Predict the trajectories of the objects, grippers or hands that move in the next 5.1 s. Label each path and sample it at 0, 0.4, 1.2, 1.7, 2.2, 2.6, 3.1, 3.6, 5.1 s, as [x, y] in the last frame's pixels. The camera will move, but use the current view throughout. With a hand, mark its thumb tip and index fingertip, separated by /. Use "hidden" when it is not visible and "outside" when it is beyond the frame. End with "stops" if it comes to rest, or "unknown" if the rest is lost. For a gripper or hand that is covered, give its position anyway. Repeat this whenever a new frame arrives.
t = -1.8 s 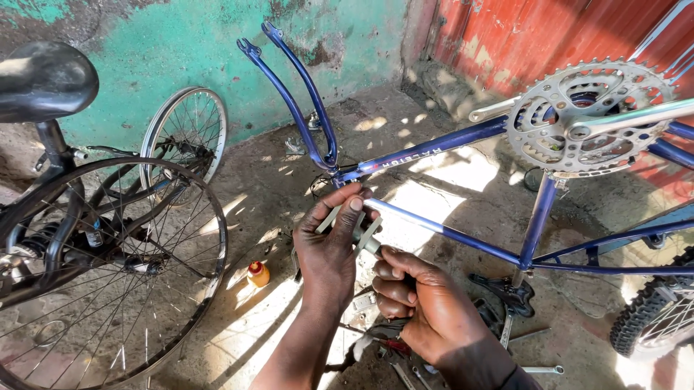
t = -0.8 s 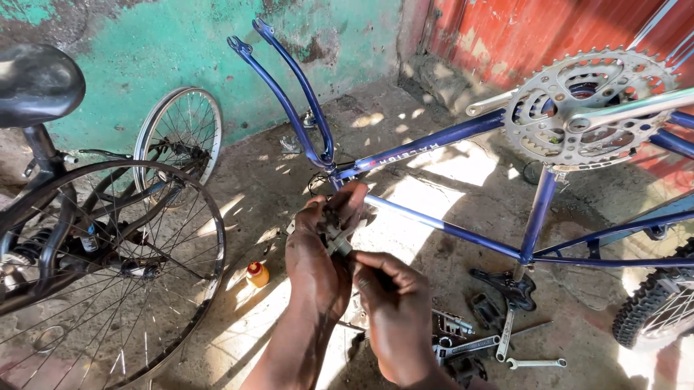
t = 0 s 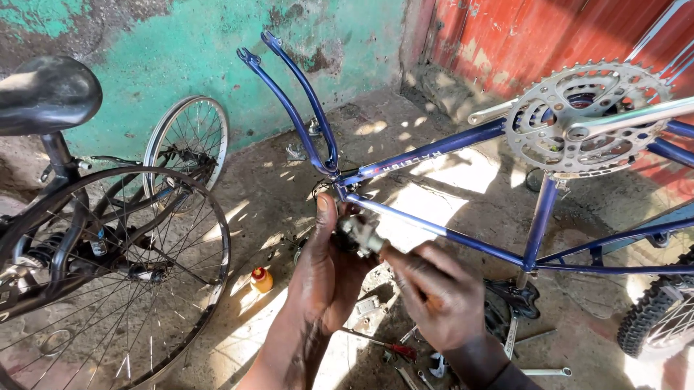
silver metal bicycle pedal: [359, 234] [347, 242] [377, 221] [354, 233] [347, 222] [334, 225] [350, 227] [388, 231] [442, 224]
dark piece of sandpaper: hidden hidden hidden hidden hidden [369, 276] [449, 207] [437, 197] [484, 213]
left hand: [324, 199]/[359, 214] [348, 233]/[364, 215] [367, 218]/[364, 200] [349, 207]/[375, 210] [338, 213]/[367, 207] [293, 209]/[356, 192] [313, 210]/[383, 198] [356, 209]/[375, 216] [412, 215]/[444, 206]
right hand: [395, 263]/[388, 245] [387, 274]/[372, 256] [406, 263]/[404, 248] [383, 268]/[376, 258] [379, 273]/[372, 252] [399, 268]/[380, 260] [472, 223]/[471, 233] [420, 243]/[429, 204] [459, 237]/[470, 220]

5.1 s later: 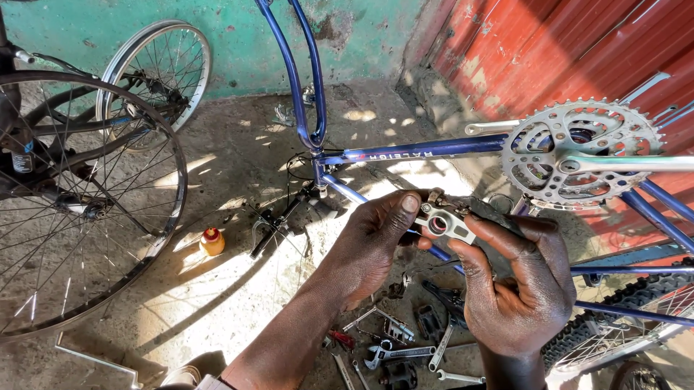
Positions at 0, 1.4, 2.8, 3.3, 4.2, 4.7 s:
silver metal bicycle pedal: [442, 219] [448, 220] [456, 222] [457, 225] [455, 223] [465, 221]
dark piece of sandpaper: [490, 217] [495, 230] [505, 226] [506, 230] [502, 234] [506, 226]
left hand: [416, 202]/[444, 201] [422, 201]/[441, 214] [428, 212]/[418, 217] [429, 214]/[425, 213] [428, 208]/[437, 223] [438, 215]/[446, 206]
right hand: [457, 235]/[474, 221] [460, 235]/[480, 220] [475, 233]/[489, 213] [475, 235]/[490, 214] [467, 233]/[487, 216] [483, 227]/[501, 213]

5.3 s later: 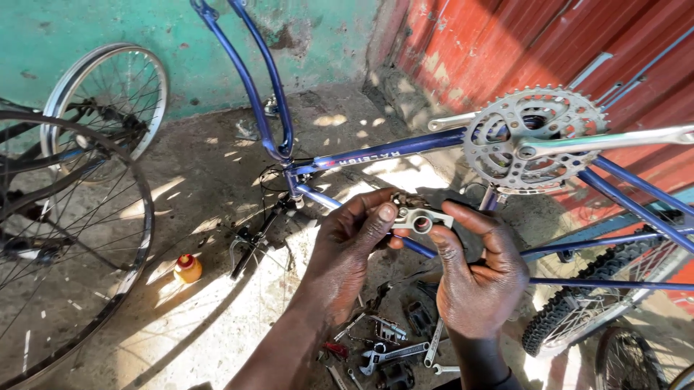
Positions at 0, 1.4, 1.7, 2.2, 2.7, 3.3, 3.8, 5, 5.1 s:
silver metal bicycle pedal: [418, 217] [427, 210] [419, 218] [430, 210] [426, 222] [436, 221] [434, 221] [431, 228] [415, 234]
dark piece of sandpaper: [464, 233] [462, 209] [442, 204] [465, 203] [464, 224] [446, 196] [450, 193] [446, 198] [442, 201]
left hand: [392, 213]/[400, 196] [401, 221]/[395, 179] [392, 211]/[400, 193] [404, 221]/[401, 183] [400, 215]/[411, 201] [408, 218]/[410, 204] [408, 221]/[411, 199] [429, 239]/[427, 201] [425, 243]/[430, 212]
right hand: [436, 225]/[452, 210] [449, 224]/[456, 208] [438, 230]/[448, 213] [453, 226]/[467, 208] [448, 230]/[459, 215] [464, 224]/[464, 212] [465, 227]/[462, 212] [463, 227]/[461, 213] [453, 227]/[449, 215]

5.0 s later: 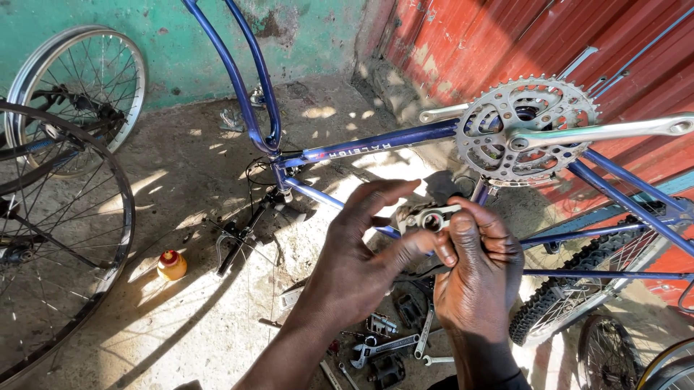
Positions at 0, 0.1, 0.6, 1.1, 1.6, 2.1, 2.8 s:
silver metal bicycle pedal: [425, 219] [408, 225] [340, 211] [351, 205] [373, 218] [364, 211] [339, 250]
dark piece of sandpaper: [440, 187] [436, 191] [413, 209] [393, 207] [412, 233] [411, 233] [392, 262]
left hand: [424, 230]/[421, 190] [419, 235]/[424, 202] [326, 190]/[350, 203] [333, 205]/[343, 189] [377, 228]/[376, 203] [368, 221]/[360, 197] [325, 218]/[333, 222]
right hand: [458, 217]/[456, 203] [447, 217]/[443, 205] [415, 233]/[434, 199] [403, 227]/[398, 218] [393, 223]/[382, 232] [391, 224]/[383, 226] [358, 269]/[360, 248]

